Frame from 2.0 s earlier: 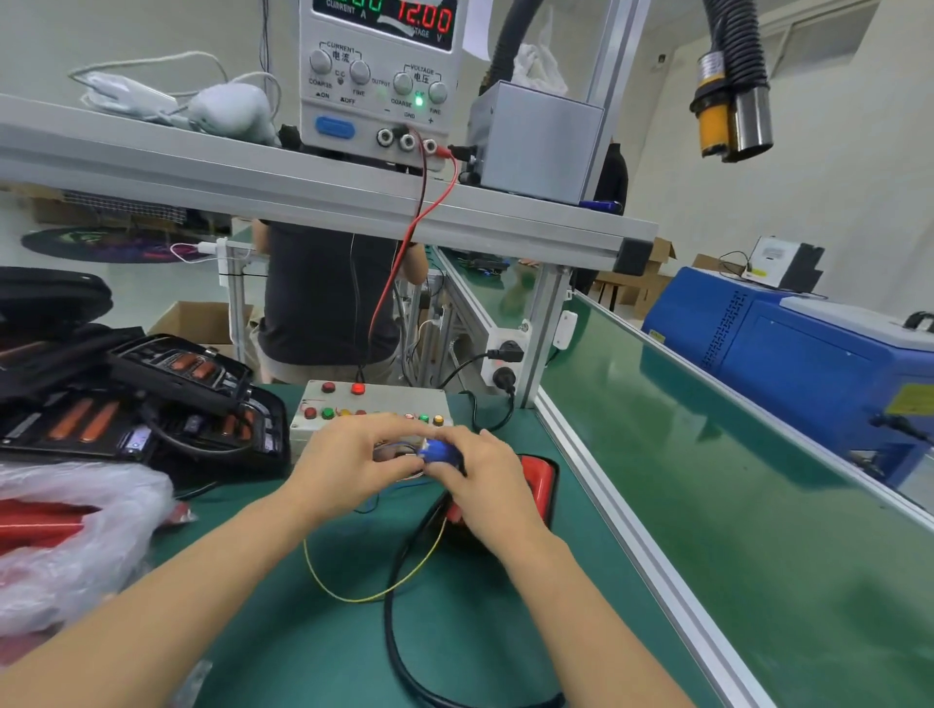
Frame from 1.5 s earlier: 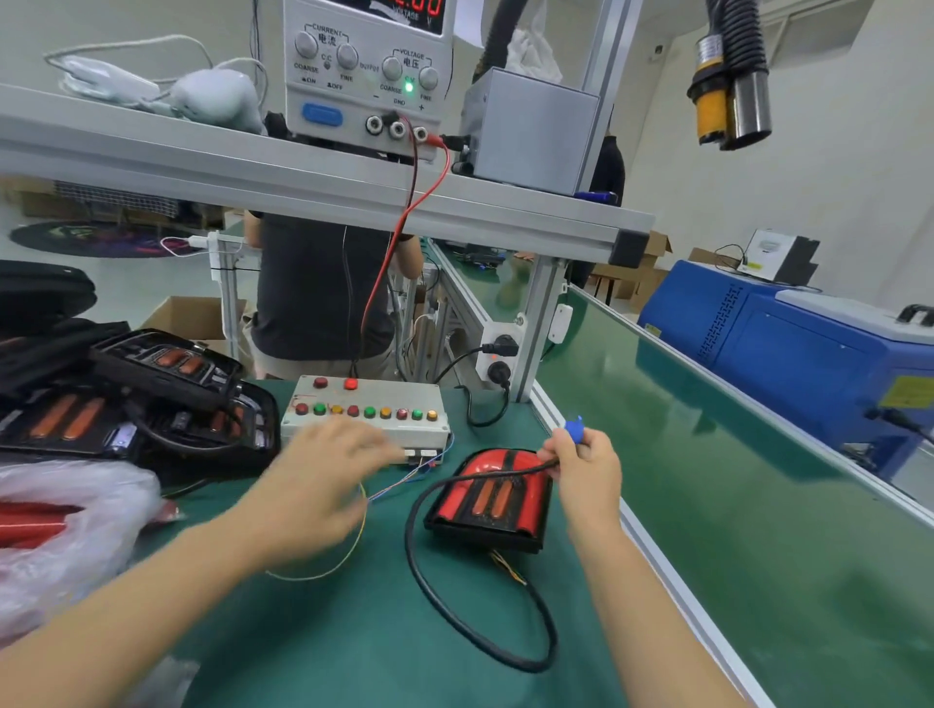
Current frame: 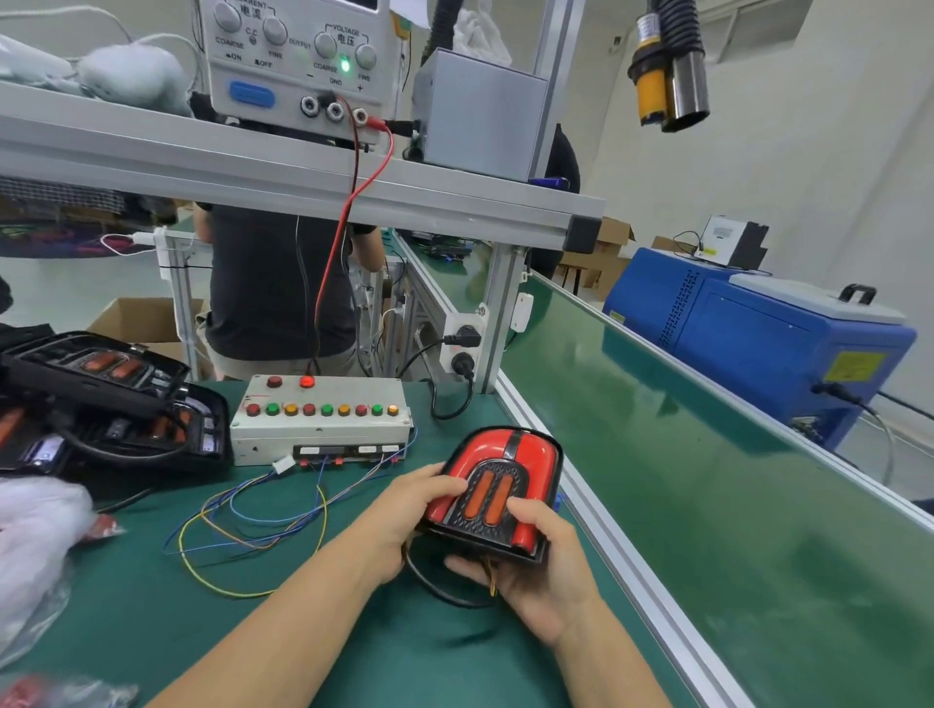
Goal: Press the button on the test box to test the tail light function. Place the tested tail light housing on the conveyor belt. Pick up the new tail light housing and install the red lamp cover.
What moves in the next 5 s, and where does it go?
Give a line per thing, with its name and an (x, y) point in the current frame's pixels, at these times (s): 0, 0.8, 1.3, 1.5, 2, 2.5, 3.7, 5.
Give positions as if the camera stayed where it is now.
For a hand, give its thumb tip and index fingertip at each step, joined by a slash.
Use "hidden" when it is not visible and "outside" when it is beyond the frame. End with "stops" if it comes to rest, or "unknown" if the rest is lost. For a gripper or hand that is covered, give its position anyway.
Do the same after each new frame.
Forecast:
red tail light with black cable: (495, 493) (693, 424) (683, 448) (672, 450) (665, 451) (643, 446) stops
black tail light housing with orange strips: (96, 372) (96, 372) (96, 372) (96, 372) (96, 372) (119, 380) (333, 425) (387, 495)
left hand: (470, 485)/(478, 474) (444, 492)/(448, 497) (444, 497)/(456, 505) (448, 506)/(454, 502) (340, 436)/(360, 420) (71, 347)/(5, 336) (303, 480)/(320, 449) (161, 438)/(155, 448)
right hand: (496, 508)/(469, 490) (668, 422)/(668, 421) (678, 440)/(674, 449) (698, 443)/(688, 465) (698, 455)/(728, 456) (346, 521)/(343, 478) (349, 395)/(302, 404) (404, 483)/(384, 479)

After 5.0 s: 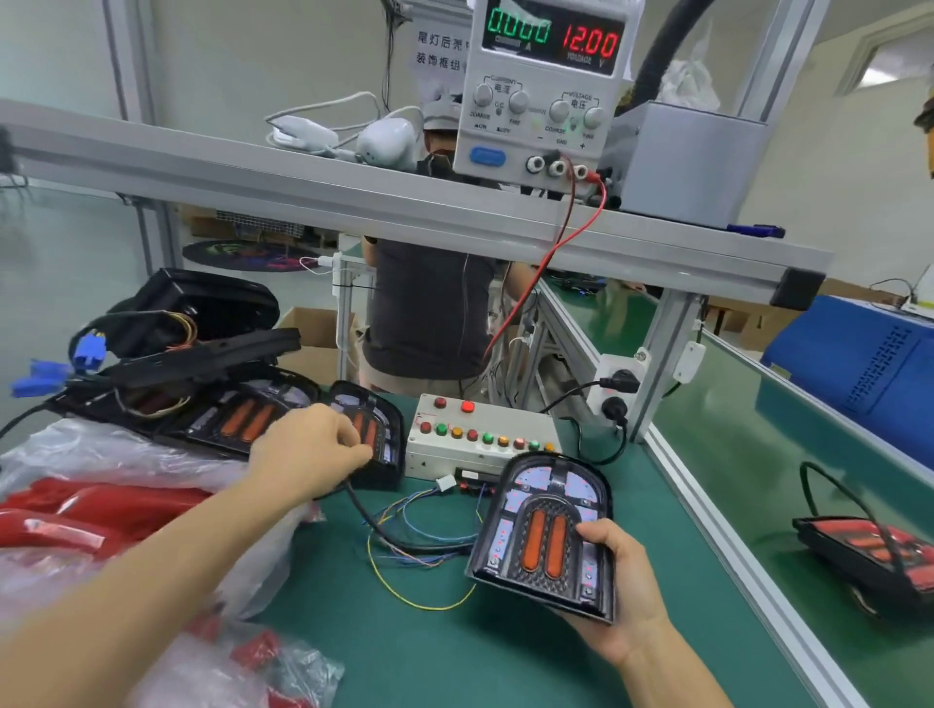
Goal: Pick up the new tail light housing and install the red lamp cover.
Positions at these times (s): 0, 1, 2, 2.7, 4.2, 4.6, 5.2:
black tail light housing with orange strips: (190, 359) (229, 349) (218, 344) (194, 281) (269, 389) stops
black tail light housing with blue plug: (197, 305) (197, 305) (166, 305) (133, 347) (223, 359) (225, 362) (215, 358)
left hand: (360, 442)/(354, 450) (240, 382)/(226, 337) (228, 364)/(215, 345) (218, 294)/(179, 289) (219, 365)/(250, 344) (207, 377)/(225, 365) (458, 387)/(416, 404)
right hand: (570, 529)/(546, 519) (295, 420)/(292, 426) unknown

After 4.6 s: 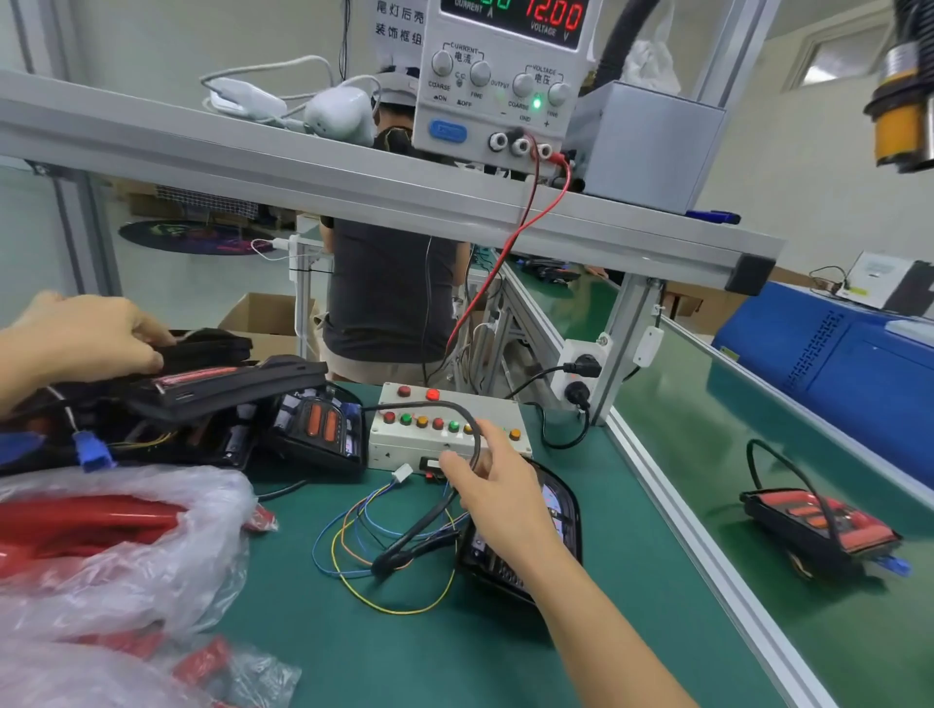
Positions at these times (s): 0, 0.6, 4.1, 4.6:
curved red lamp cover: hidden hidden (389, 483) (585, 489)
left hand: (148, 370)/(169, 357) (425, 377)/(381, 396) (380, 476)/(371, 497) (495, 469)/(479, 480)
right hand: (443, 451)/(448, 426) (406, 478)/(417, 420) (402, 434)/(345, 462) (587, 528)/(558, 504)

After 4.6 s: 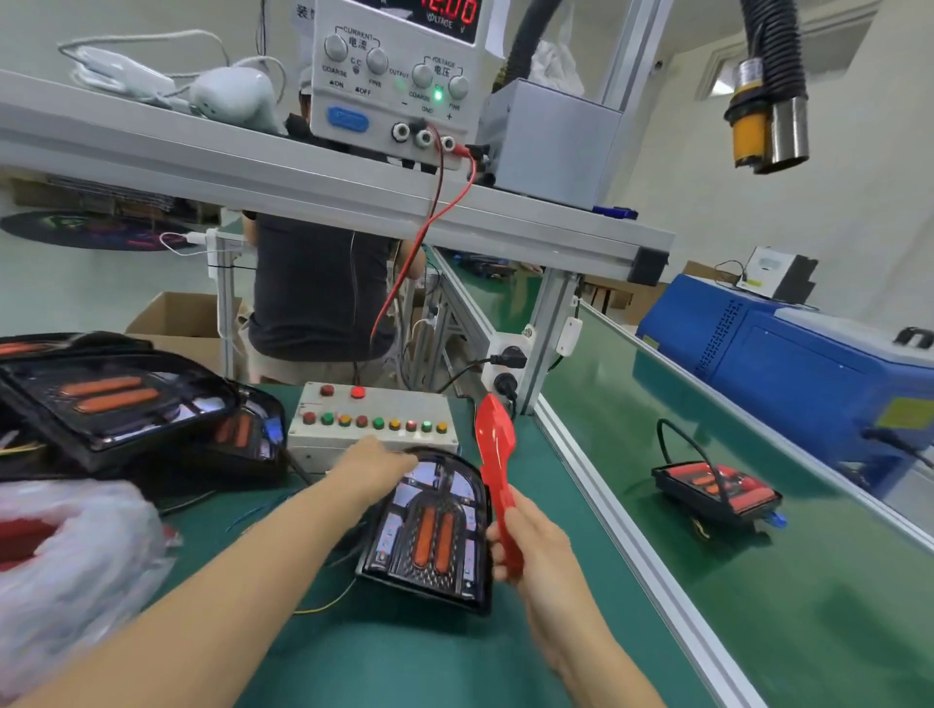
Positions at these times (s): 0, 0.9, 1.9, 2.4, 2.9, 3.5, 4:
black tail light housing with orange strips: (430, 531) (405, 513) (391, 537) (397, 536) hidden hidden hidden
curved red lamp cover: (499, 474) (443, 470) (432, 496) (435, 500) hidden hidden hidden
left hand: (417, 461)/(399, 474) (414, 420)/(412, 441) (405, 435)/(397, 455) (414, 429)/(390, 443) unknown
right hand: (502, 512)/(473, 491) (449, 501)/(456, 452) (422, 547)/(410, 530) (427, 546)/(416, 537) unknown

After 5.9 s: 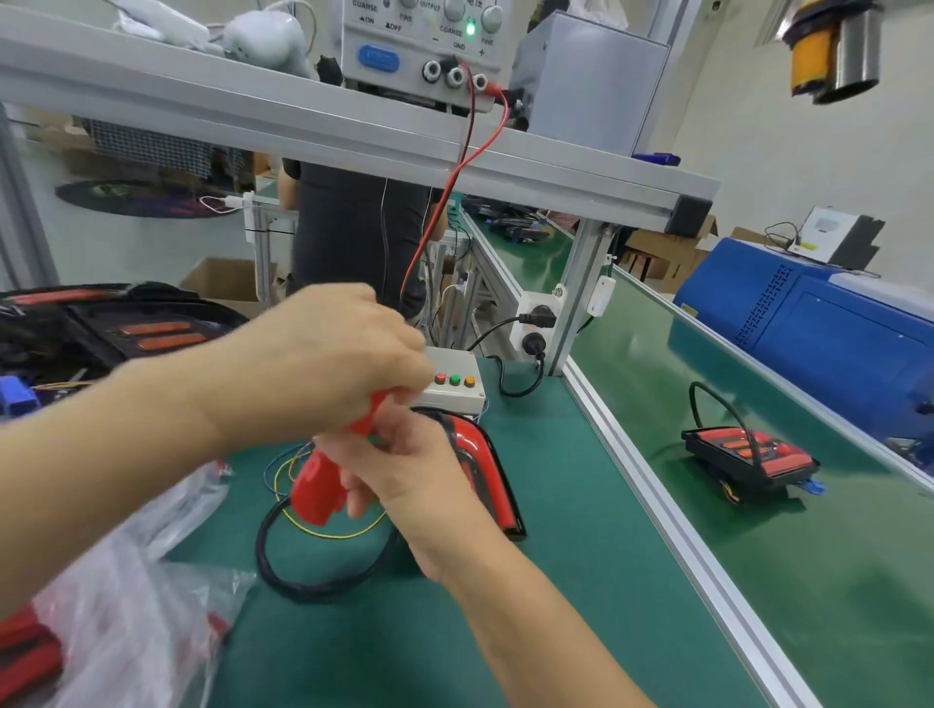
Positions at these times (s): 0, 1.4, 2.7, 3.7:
black tail light housing with orange strips: (467, 479) (452, 479) (465, 472) (467, 450)
curved red lamp cover: (487, 467) (487, 458) (497, 455) (502, 429)
curved red lamp cover: hidden (440, 452) (419, 452) (416, 448)

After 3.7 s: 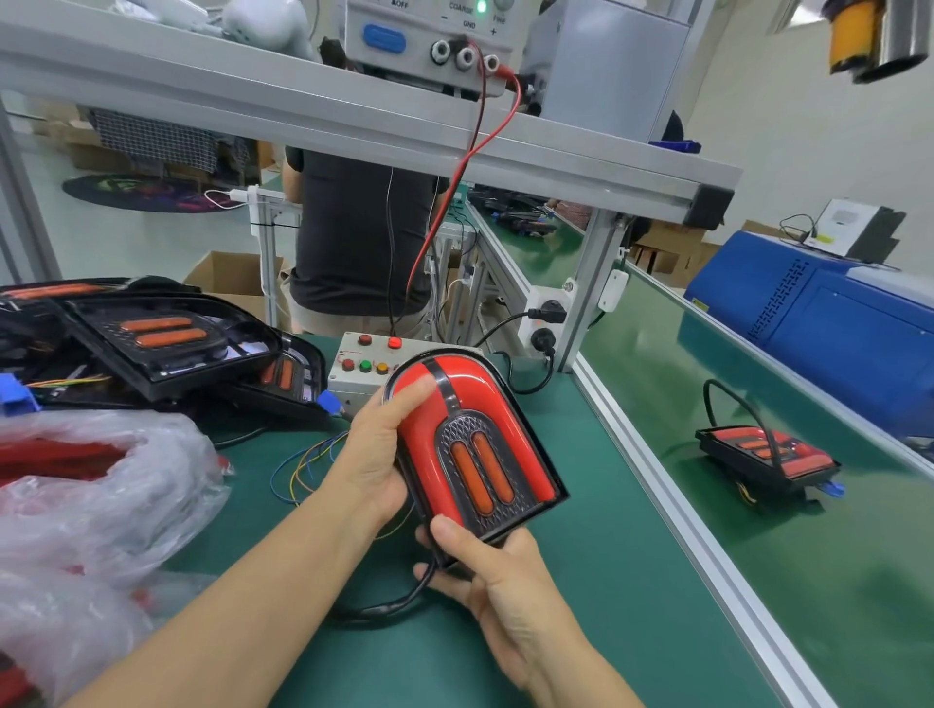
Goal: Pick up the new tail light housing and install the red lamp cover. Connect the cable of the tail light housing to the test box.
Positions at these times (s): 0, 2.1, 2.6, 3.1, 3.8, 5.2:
black tail light housing with orange strips: (474, 450) hidden hidden (667, 424) (575, 476) (587, 475)
curved red lamp cover: (511, 428) hidden hidden (714, 430) (607, 480) (609, 469)
curved red lamp cover: (423, 450) hidden hidden (633, 392) (533, 455) (559, 426)
white test connector with colored wires: hidden hidden hidden (348, 416) (348, 416) (415, 402)
left hand: (444, 390)/(440, 379) (403, 448)/(417, 441) unknown

